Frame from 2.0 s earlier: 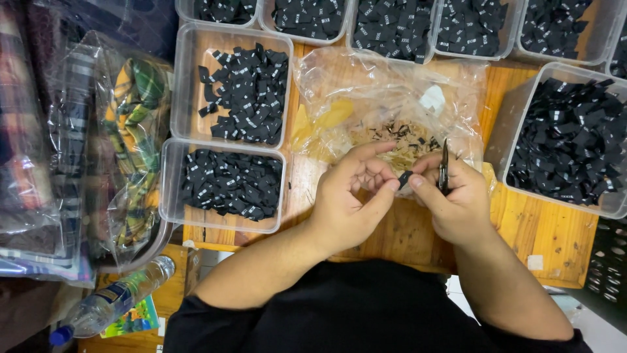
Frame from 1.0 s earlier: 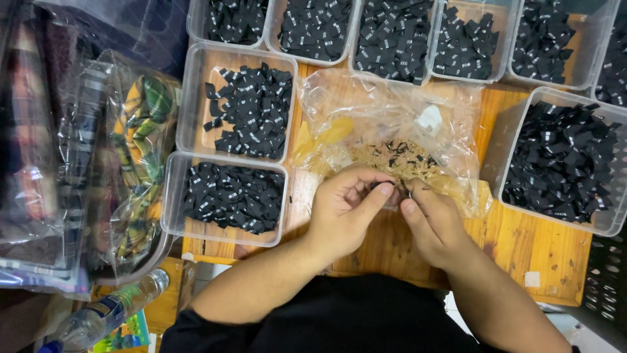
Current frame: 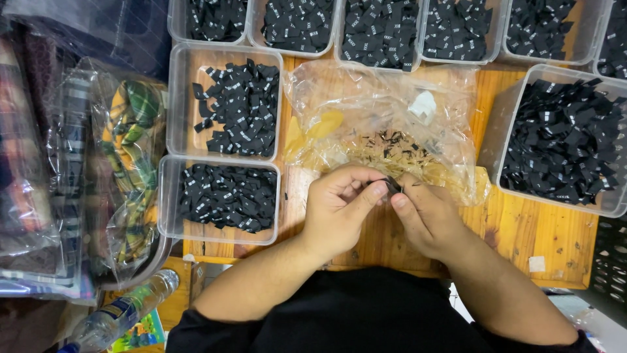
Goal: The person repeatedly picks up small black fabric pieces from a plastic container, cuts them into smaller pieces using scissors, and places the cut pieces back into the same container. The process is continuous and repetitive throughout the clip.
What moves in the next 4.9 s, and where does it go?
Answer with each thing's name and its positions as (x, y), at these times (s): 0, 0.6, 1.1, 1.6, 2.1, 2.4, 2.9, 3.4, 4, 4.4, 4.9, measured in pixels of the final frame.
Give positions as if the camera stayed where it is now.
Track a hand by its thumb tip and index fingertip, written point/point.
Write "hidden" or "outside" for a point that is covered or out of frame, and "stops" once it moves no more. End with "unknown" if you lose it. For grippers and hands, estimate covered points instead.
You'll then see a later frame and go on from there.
black thread snips: (395, 185) (395, 187) (395, 187) (424, 178) (408, 182) (391, 183) (387, 187) (390, 199) (430, 189) (427, 180) (419, 178)
small black fabric label: (387, 181) (387, 183) (389, 184) (378, 172) (359, 169) (374, 187) (375, 185) (369, 183) (362, 181) (369, 175) (302, 152)
left hand: (384, 182)/(385, 173) (384, 185)/(385, 180) (386, 187)/(387, 181) (360, 169)/(383, 164) (360, 176)/(367, 162) (379, 221)/(408, 208) (381, 216)/(407, 198) (370, 203)/(390, 183) (365, 188)/(365, 169) (360, 183)/(369, 162) (301, 162)/(304, 147)
right hand: (398, 191)/(389, 202) (397, 191)/(390, 203) (400, 189)/(395, 209) (418, 177)/(400, 174) (400, 185)/(395, 159) (376, 202)/(382, 168) (372, 202)/(378, 172) (376, 202)/(388, 180) (413, 181)/(418, 169) (413, 180)/(417, 168) (404, 185)/(420, 162)

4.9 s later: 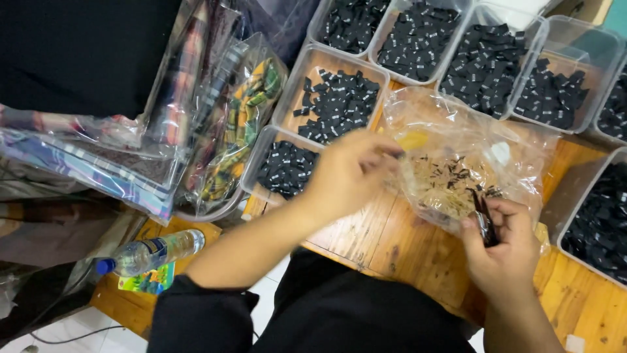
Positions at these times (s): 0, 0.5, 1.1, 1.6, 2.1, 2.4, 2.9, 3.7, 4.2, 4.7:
black thread snips: (484, 219) (467, 234) (437, 230) (435, 210) (427, 210) (435, 206) (447, 217) (573, 239) (584, 243) (601, 249)
left hand: (393, 162)/(401, 150) (382, 143)/(386, 122) (451, 226)/(459, 207) (431, 210)/(433, 204) (415, 207)/(421, 197) (420, 211)/(423, 203) (437, 228)/(441, 209) (429, 225)/(441, 212) stops
right hand: (467, 221)/(489, 204) (460, 232)/(455, 212) (441, 231)/(452, 209) (437, 247)/(485, 198) (486, 298)/(471, 233) (438, 300)/(462, 216) (453, 231)/(473, 204) (548, 246)/(584, 191) (555, 245)/(585, 196) (573, 239)/(603, 205)

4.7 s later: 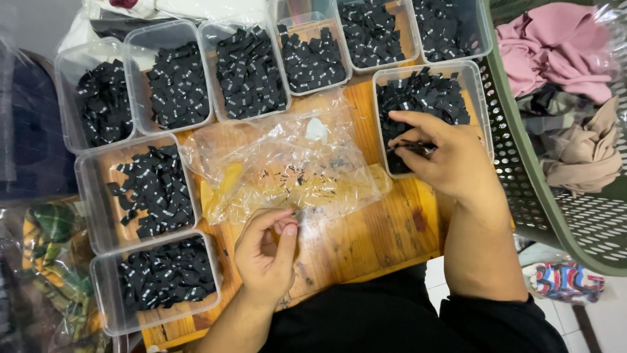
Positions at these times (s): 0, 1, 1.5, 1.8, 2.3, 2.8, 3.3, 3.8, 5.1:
black thread snips: (416, 147) (353, 199) (344, 204) (340, 192) (337, 200) (340, 199) (338, 203) (333, 204) (332, 206)
small black fabric label: hidden (312, 198) (307, 202) (295, 199) (291, 202) (292, 202) (294, 203) (293, 205) (306, 206)
left hand: (294, 226)/(291, 211) (308, 209)/(305, 202) (304, 206)/(300, 199) (293, 204)/(289, 194) (290, 204)/(286, 195) (286, 207)/(288, 201) (293, 208)/(281, 195) (295, 210)/(286, 200) (298, 210)/(284, 197)
right hand: (400, 152)/(393, 116) (319, 200)/(316, 174) (314, 206)/(306, 178) (332, 202)/(330, 180) (330, 209)/(324, 184) (336, 202)/(329, 181) (329, 206)/(321, 192) (317, 209)/(312, 194) (314, 209)/(315, 201)

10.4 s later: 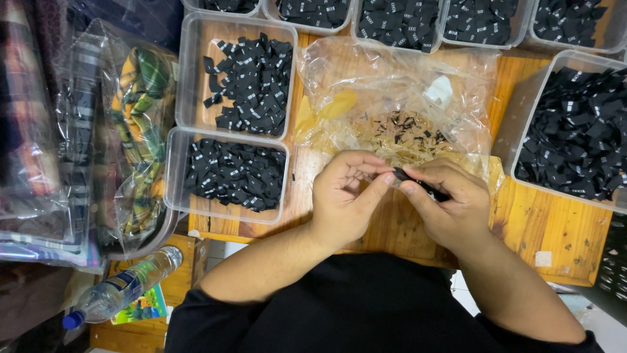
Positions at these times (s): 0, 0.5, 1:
right hand: (401, 180)/(405, 170) (400, 176)/(404, 170) (411, 174)/(415, 162)

